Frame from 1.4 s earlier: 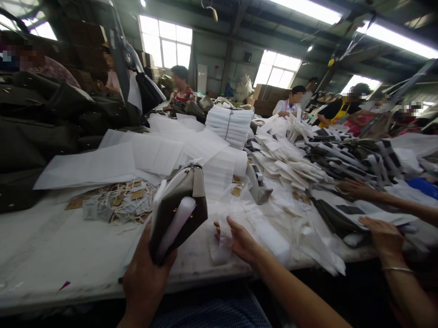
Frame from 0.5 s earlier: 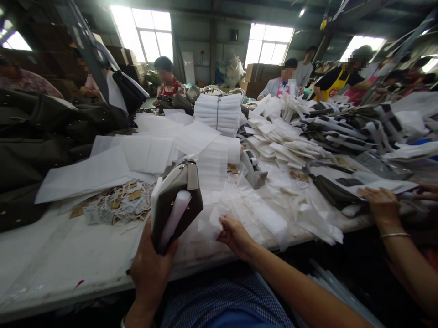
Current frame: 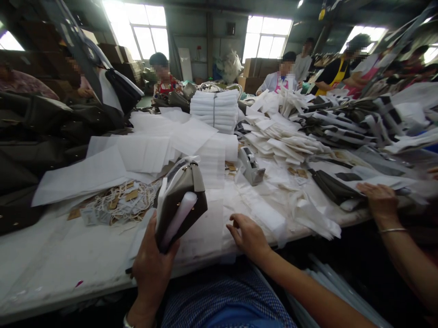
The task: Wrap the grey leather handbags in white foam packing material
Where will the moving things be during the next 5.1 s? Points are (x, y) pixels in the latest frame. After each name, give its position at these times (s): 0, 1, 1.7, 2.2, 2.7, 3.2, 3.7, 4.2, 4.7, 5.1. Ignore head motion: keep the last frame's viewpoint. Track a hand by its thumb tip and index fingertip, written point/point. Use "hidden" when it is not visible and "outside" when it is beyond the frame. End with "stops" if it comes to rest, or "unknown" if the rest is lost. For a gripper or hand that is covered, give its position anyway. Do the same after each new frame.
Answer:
grey leather handbag with foam padding: (181, 202) (202, 217) (200, 230) (198, 228) (196, 220) (194, 216) stops
thin white foam strip: (214, 228) hidden hidden (224, 186) (219, 194) (220, 209) (228, 234) (226, 236) (222, 223) (225, 219)
left hand: (173, 234)/(150, 216) (190, 242)/(195, 224) (201, 251)/(215, 236) (198, 247)/(214, 234) (198, 239)/(211, 226) (197, 233)/(209, 220) (195, 234)/(209, 215) (221, 228)/(218, 212) stops

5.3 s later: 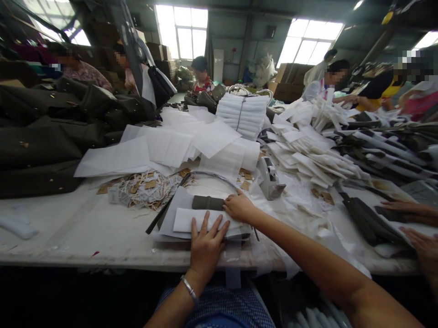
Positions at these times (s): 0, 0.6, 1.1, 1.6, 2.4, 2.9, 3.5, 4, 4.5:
thin white foam strip: (233, 230) (234, 267) (231, 285) (249, 293) (239, 212) (244, 225) (238, 286) (239, 288) (228, 259)
right hand: (223, 206)/(226, 207) (247, 284)/(233, 274) (234, 280)/(230, 281) (245, 290)/(243, 276) (233, 236)/(231, 227) (248, 260)/(248, 240) (239, 279)/(230, 274) (239, 291)/(228, 285) (235, 259)/(223, 255)

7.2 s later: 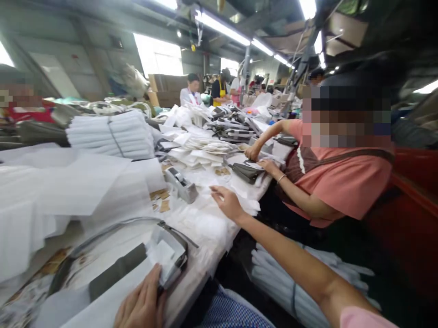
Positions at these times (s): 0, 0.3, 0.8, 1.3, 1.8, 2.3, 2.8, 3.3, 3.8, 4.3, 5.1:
grey leather handbag with foam padding: (123, 282) (115, 294) (120, 293) (117, 299) (116, 300) (116, 299) (118, 297) (117, 299) (119, 297) stops
piece of clear tape: hidden hidden (181, 177) (197, 191) (204, 192) (208, 180) (185, 239) (152, 255) (156, 257) (157, 256) hidden
left hand: (157, 289)/(156, 265) (153, 292)/(158, 267) (149, 296)/(159, 268) (152, 293)/(158, 267) stops
right hand: (209, 197)/(206, 191) (187, 179)/(188, 180) (182, 170)/(183, 177) (199, 190)/(200, 195) (205, 191)/(207, 195) (210, 181)/(212, 182) (186, 248)/(193, 239) (152, 259)/(157, 247) (153, 258)/(154, 248) (153, 260)/(153, 246) (148, 249)/(149, 244)

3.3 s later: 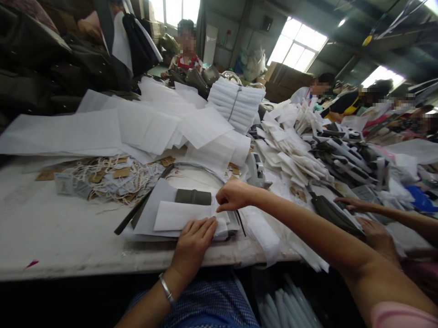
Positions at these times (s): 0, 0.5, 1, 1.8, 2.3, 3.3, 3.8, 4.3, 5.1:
grey leather handbag with foam padding: (188, 214) (189, 214) (190, 214) (190, 213) (190, 213) (190, 218) (190, 217) (192, 213) (197, 204)
thin white foam strip: (220, 219) (221, 219) (221, 218) (218, 212) (220, 213) (219, 217) (218, 219) (220, 214) (221, 199)
left hand: (208, 233)/(218, 223) (208, 233)/(217, 226) (209, 234)/(221, 225) (208, 233)/(220, 224) (209, 234)/(220, 225) (208, 236)/(221, 228) (211, 238)/(221, 231) (192, 241)/(206, 229) (168, 234)/(178, 219)
right hand: (218, 212)/(224, 207) (215, 211)/(217, 204) (213, 211)/(216, 202) (214, 201)/(214, 198) (214, 197)/(212, 192) (209, 201)/(206, 192) (211, 206)/(208, 194) (226, 232)/(217, 219) (206, 235)/(208, 223)

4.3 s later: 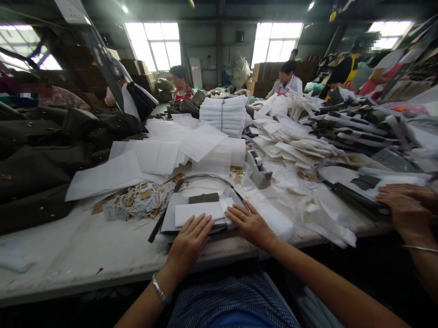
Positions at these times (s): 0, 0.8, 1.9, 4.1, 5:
grey leather handbag with foam padding: (202, 212) (205, 204) (170, 194) (185, 201) (179, 197)
thin white foam strip: (227, 210) (224, 196) (171, 182) (190, 193) (183, 184)
thin white foam strip: hidden hidden hidden (242, 183) (214, 243)
left hand: (206, 234)/(215, 221) (187, 233)/(191, 218) (174, 229)/(150, 219) (176, 228)/(159, 215) (174, 229)/(155, 217)
right hand: (237, 224)/(225, 214) (216, 227)/(218, 218) (248, 222)/(244, 216) (238, 154)/(237, 156) (205, 223)/(207, 202)

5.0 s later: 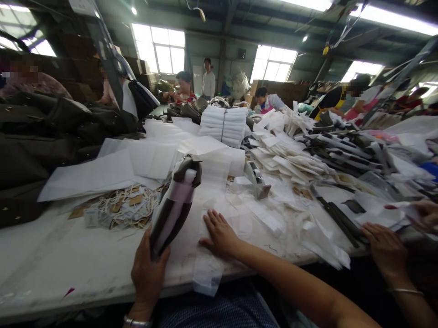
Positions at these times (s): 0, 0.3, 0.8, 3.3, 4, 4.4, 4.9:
grey leather handbag with foam padding: (174, 206) (174, 204) (205, 202) (223, 232) (217, 235) (215, 234) (214, 232)
thin white foam strip: (180, 191) (180, 189) (223, 190) (252, 227) (246, 223) (239, 221) (242, 228)
thin white foam strip: (209, 260) (199, 249) (205, 254) (198, 233) (205, 288) (203, 285) (199, 215)
left hand: (166, 242)/(145, 228) (164, 242)/(144, 228) (173, 243)/(173, 228) (191, 264)/(207, 253) (195, 263)/(203, 251) (195, 263)/(201, 254) (193, 263)/(203, 250)
right hand: (199, 236)/(203, 213) (192, 225)/(192, 208) (205, 261)/(199, 254) (202, 244)/(199, 247) (209, 224)/(201, 226) (195, 227)/(193, 223) (193, 201)/(194, 202)

